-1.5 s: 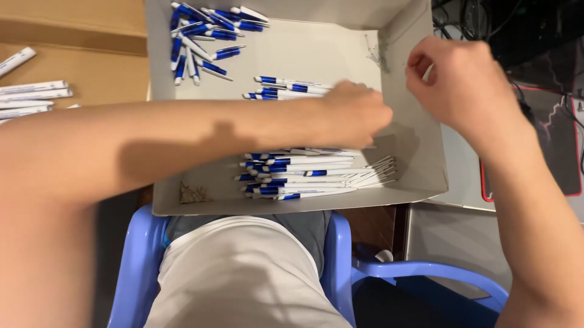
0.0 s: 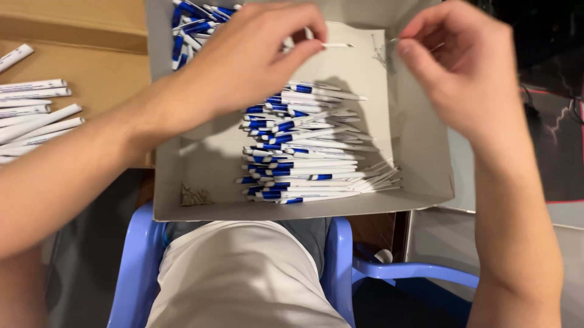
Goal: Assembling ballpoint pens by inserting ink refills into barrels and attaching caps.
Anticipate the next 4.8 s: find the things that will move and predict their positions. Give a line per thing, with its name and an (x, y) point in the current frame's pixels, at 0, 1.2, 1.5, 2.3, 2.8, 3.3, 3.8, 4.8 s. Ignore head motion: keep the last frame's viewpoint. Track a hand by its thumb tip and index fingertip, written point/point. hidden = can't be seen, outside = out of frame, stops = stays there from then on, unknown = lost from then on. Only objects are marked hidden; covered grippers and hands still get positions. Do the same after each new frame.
thin white ink refill: (327, 45) (300, 78) (311, 74) (340, 64) (325, 56) (339, 49) (320, 87) hidden
white printed pen barrel: (38, 121) (38, 121) (38, 121) (38, 121) (55, 113) (114, 104) (246, 84) outside
small metal spring: (393, 40) (308, 78) hidden hidden hidden hidden hidden hidden
left hand: (318, 43)/(321, 52) (290, 78)/(290, 86) (298, 83)/(287, 92) unknown
right hand: (401, 40)/(405, 36) (319, 77)/(315, 78) (316, 79)/(319, 96) (353, 40)/(347, 47) (327, 61)/(311, 56) (346, 55)/(340, 51) (342, 78)/(336, 78) (317, 56)/(304, 57)

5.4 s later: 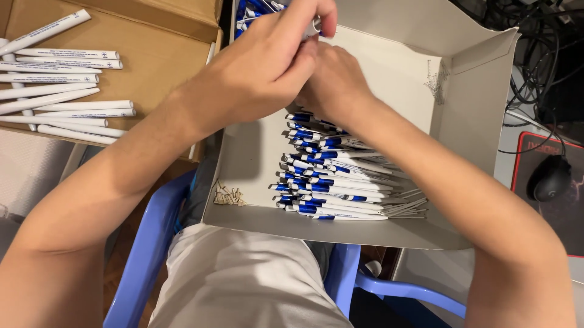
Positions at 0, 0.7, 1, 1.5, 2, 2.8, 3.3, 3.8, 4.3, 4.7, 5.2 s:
white printed pen barrel: (308, 30) (306, 43) (302, 47) (293, 46) (291, 46) hidden hidden hidden (389, 94) (381, 99) (377, 102)
blue pen cap with white clip: hidden (333, 30) (332, 34) (328, 36) (326, 34) (384, 106) (372, 109) (408, 93) (410, 104) (405, 110) (400, 111)
small beige plastic pen insert: hidden hidden hidden hidden (248, 179) (402, 102) hidden hidden hidden hidden hidden
left hand: (305, 51)/(326, 35) (321, 51)/(326, 36) (321, 52)/(323, 38) (314, 56)/(314, 41) (315, 53)/(310, 39) (383, 126)/(379, 114) (368, 127)/(369, 117) (362, 108)/(396, 59) (370, 99)/(378, 90) (370, 104)/(375, 98) (368, 110)/(377, 105)
right hand: (303, 86)/(298, 78) (360, 86)/(372, 107) (258, 173)/(269, 183) (246, 176)/(237, 186) (250, 169)/(248, 168) (400, 105)/(408, 99) (383, 112)/(389, 106) (409, 96)/(407, 83) (395, 101)/(404, 92) (388, 106)/(397, 100) (379, 112)/(391, 100)

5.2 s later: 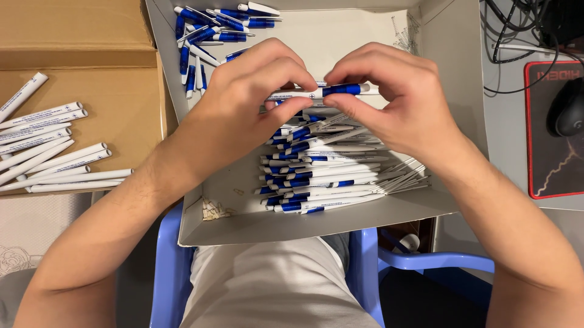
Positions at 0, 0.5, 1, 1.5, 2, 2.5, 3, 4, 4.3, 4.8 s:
white printed pen barrel: (287, 94) (286, 88) (287, 89) (302, 83) (303, 81) (305, 83) (302, 81) (298, 82) (298, 78) (311, 85)
blue pen cap with white clip: (345, 89) (344, 81) (349, 80) (350, 76) (351, 76) (350, 83) (355, 78) (342, 80) (344, 77) (372, 75)
left hand: (309, 98)/(312, 91) (303, 89)/(311, 80) (306, 95)/(304, 80) (302, 89)/(308, 78) (301, 85)/(307, 75) (300, 88)/(308, 78) (297, 88)/(304, 77) (293, 88)/(302, 79) (295, 89)/(304, 74) (306, 94)/(308, 98)
right hand: (324, 96)/(332, 81) (333, 92)/(332, 73) (336, 91)/(336, 67) (355, 60)/(365, 103) (352, 65)/(362, 98) (353, 64)/(359, 106) (342, 85)/(351, 76) (345, 72)/(355, 100) (348, 71)/(351, 96) (359, 83)/(360, 81)

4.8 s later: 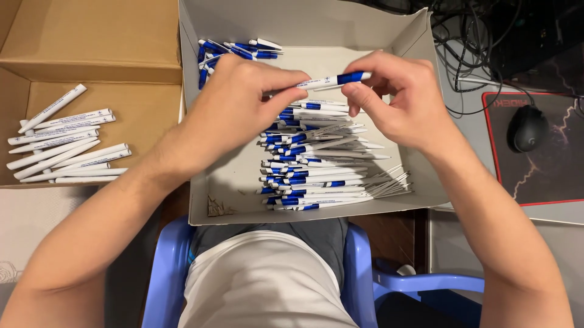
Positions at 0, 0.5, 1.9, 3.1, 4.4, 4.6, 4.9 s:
white printed pen barrel: (308, 85) (334, 80) (354, 112) hidden hidden hidden hidden
blue pen cap with white clip: (353, 77) (368, 46) (334, 61) hidden hidden hidden hidden
thin white ink refill: hidden hidden hidden hidden (418, 157) (419, 102) (377, 71)
small beige plastic pen insert: hidden hidden hidden hidden (247, 112) (240, 117) (231, 125)
left hand: (305, 90)/(306, 95) (326, 103)/(315, 106) (231, 124)/(228, 129) (209, 152)/(219, 164) (243, 114)/(244, 111) (224, 114)/(219, 124) (203, 132)/(218, 146)
right hand: (344, 84)/(345, 83) (340, 58)/(347, 8) (330, 72)/(311, 35) (388, 140)/(396, 145) (441, 156)/(435, 155) (434, 118)/(430, 113) (370, 94)/(374, 96)

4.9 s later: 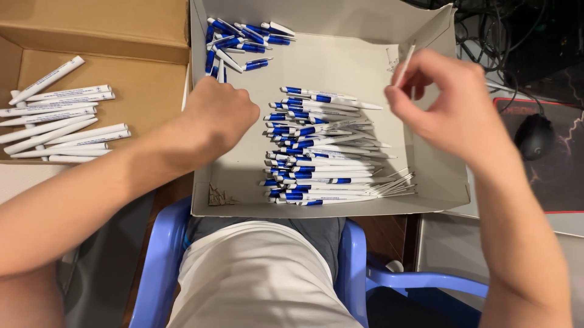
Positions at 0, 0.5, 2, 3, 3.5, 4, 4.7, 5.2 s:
white printed pen barrel: (47, 79) (47, 79) (299, 96) (293, 93) (252, 10) (245, 7) (264, 47) (265, 50)
thin white ink refill: (403, 67) (388, 75) (382, 85) (334, 91) hidden hidden hidden hidden
small beige plastic pen insert: (242, 113) (225, 123) (225, 123) (225, 123) (225, 123) hidden hidden hidden
left hand: (210, 118)/(225, 132) (93, 34)/(99, 33) (316, 101)/(319, 92) (312, 97)/(316, 89) (268, 31)/(263, 10) (263, 29)/(268, 0) (277, 54)/(282, 45) (269, 57)/(278, 51)
right hand: (392, 92)/(397, 94) (378, 90)/(372, 90) (367, 92)/(371, 84) (348, 98)/(336, 88) (280, 100)/(278, 102) (241, 125)/(249, 124) (416, 47)/(402, 54) (408, 59)/(399, 66)

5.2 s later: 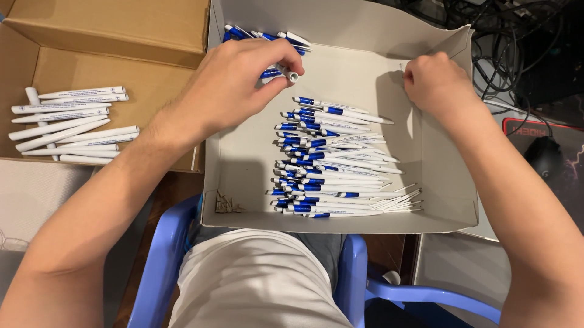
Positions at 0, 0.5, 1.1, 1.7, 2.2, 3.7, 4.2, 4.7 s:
white printed pen barrel: (285, 75) (167, 18) hidden hidden (301, 87) (360, 113) (359, 115) (337, 42)
thin white ink refill: hidden hidden hidden (321, 99) (321, 99) (500, 169) (492, 173) (520, 74)
left hand: (284, 76)/(295, 71) (203, 21)/(178, 37) (264, 76)/(252, 67) (252, 65)/(261, 74) (283, 88)/(282, 88) (367, 103)/(387, 120) (364, 103)/(382, 118) (335, 49)/(324, 57)
right hand: (419, 79)/(409, 85) (373, 80)/(367, 81) (371, 101)/(368, 100) (379, 96)/(373, 97) (399, 83)/(398, 82) (515, 166)/(478, 149) (510, 177)/(484, 152) (540, 70)/(515, 80)

